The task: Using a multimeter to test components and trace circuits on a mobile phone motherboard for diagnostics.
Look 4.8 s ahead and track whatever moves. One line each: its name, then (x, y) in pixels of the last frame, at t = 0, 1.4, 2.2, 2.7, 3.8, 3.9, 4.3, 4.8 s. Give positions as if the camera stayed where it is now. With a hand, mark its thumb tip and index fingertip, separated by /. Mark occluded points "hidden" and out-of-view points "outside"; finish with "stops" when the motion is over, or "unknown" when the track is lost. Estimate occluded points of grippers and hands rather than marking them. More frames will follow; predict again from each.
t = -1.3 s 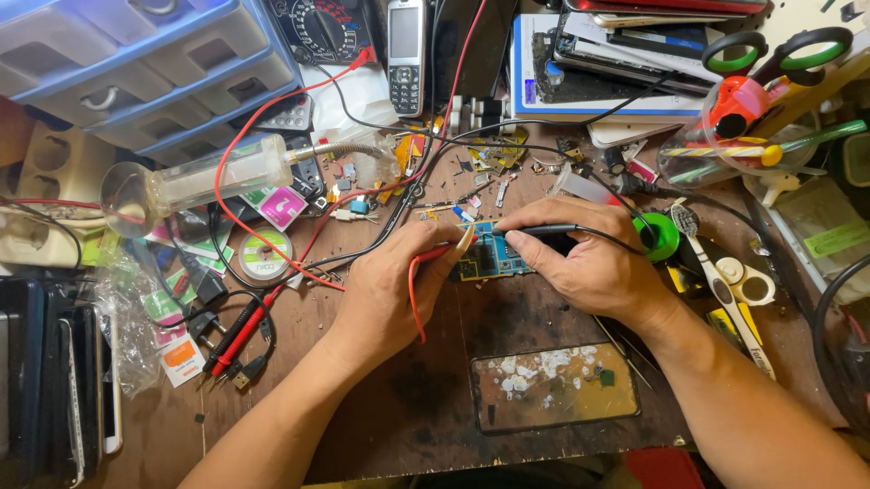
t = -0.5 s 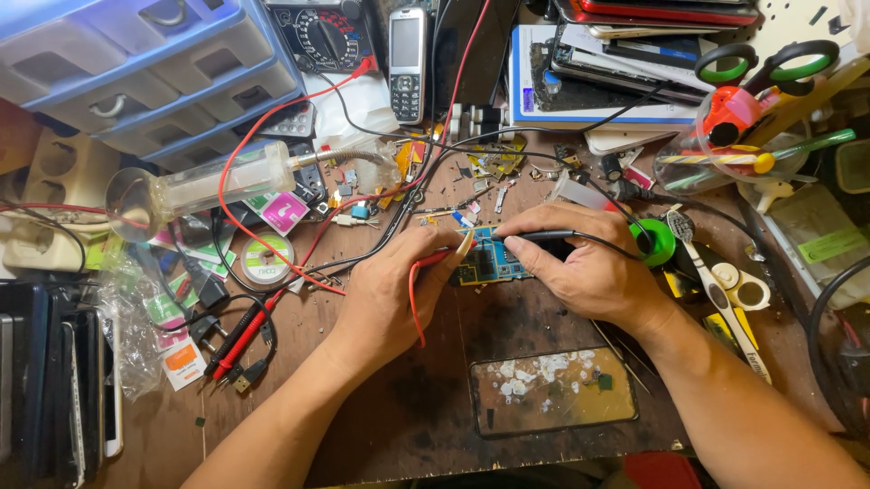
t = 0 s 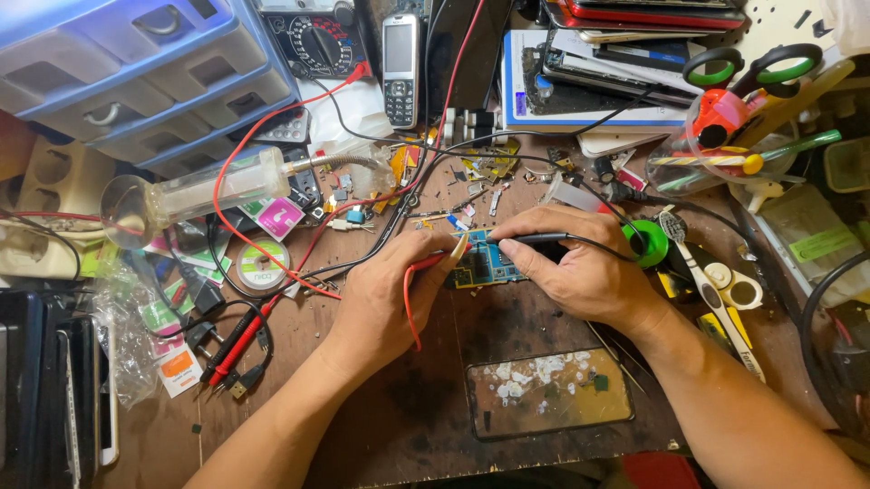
black multimeter probe: (533, 238) (532, 238) (530, 240) (530, 239) (531, 240) (532, 240) (531, 240) (565, 212)
right hand: (502, 238)/(495, 238) (500, 239)/(490, 237) (499, 240)/(490, 239) (499, 240)/(489, 240) (501, 243)/(492, 242) (501, 241)/(491, 241) (500, 244)/(491, 243) (541, 211)/(523, 206)

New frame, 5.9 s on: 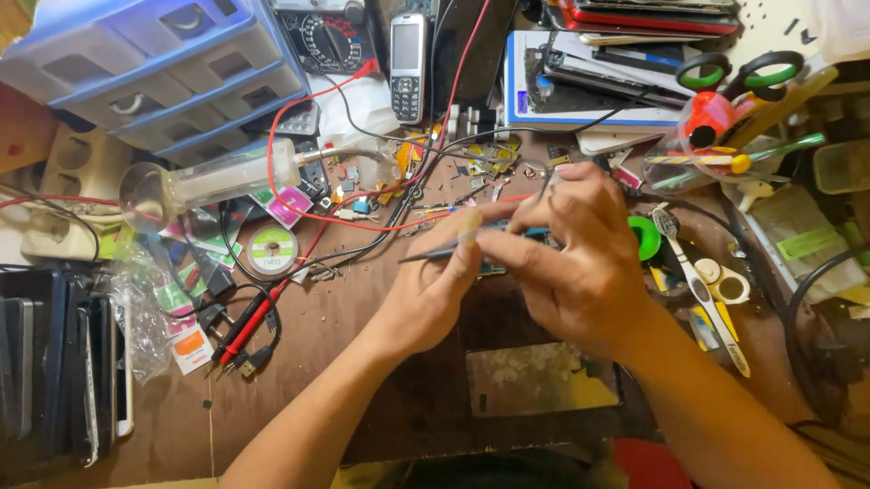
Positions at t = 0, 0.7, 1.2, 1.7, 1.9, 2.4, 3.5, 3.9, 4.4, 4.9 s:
red multimeter probe: (527, 200) (515, 247) (622, 193) (625, 216) (593, 274) (564, 257) (559, 257) (568, 254) (564, 275) (553, 256)
black multimeter probe: (455, 249) (464, 279) (87, 248) (399, 266) (402, 240) (437, 237) (425, 234) (429, 242) (444, 260) (445, 248)
blue phone motherboard: (500, 253) (500, 253) (500, 253) (500, 253) (500, 253) (500, 253) (500, 253) (500, 253) (500, 253) (488, 212)
left hand: (474, 242)/(516, 213) (496, 265)/(495, 208) (62, 275)/(88, 248) (417, 287)/(437, 225) (424, 221)/(444, 169) (454, 231)/(471, 203) (449, 231)/(449, 220) (455, 238)/(446, 237) (469, 259)/(460, 255) (462, 244)/(458, 241)
right hand: (516, 238)/(480, 237) (501, 248)/(501, 241) (616, 183)/(603, 182) (609, 203)/(601, 191) (553, 259)/(571, 251) (534, 260)/(543, 245) (530, 244)/(519, 237) (536, 244)/(525, 239) (531, 271)/(521, 262) (525, 251)/(518, 240)

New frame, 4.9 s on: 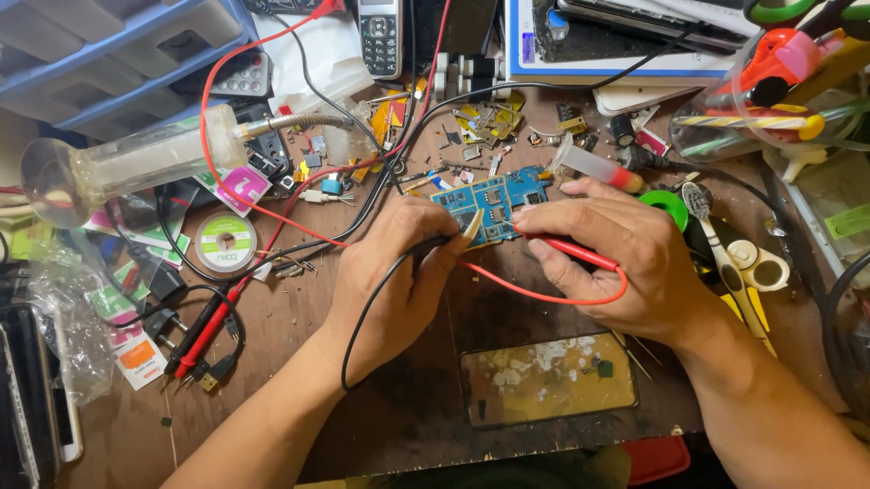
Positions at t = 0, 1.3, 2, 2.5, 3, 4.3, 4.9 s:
red multimeter probe: (568, 249) (561, 225) (559, 225) (559, 225) stops
black multimeter probe: (435, 242) (427, 211) stops
left hand: (456, 236)/(451, 233) (462, 214)/(448, 215) (463, 217)/(449, 214) (460, 215)/(449, 216) stops
right hand: (534, 241)/(525, 229) (523, 228)/(516, 223) (523, 229)/(515, 223) (522, 231)/(515, 223) (520, 230)/(512, 221) (512, 234)/(510, 220) (511, 235)/(507, 224)

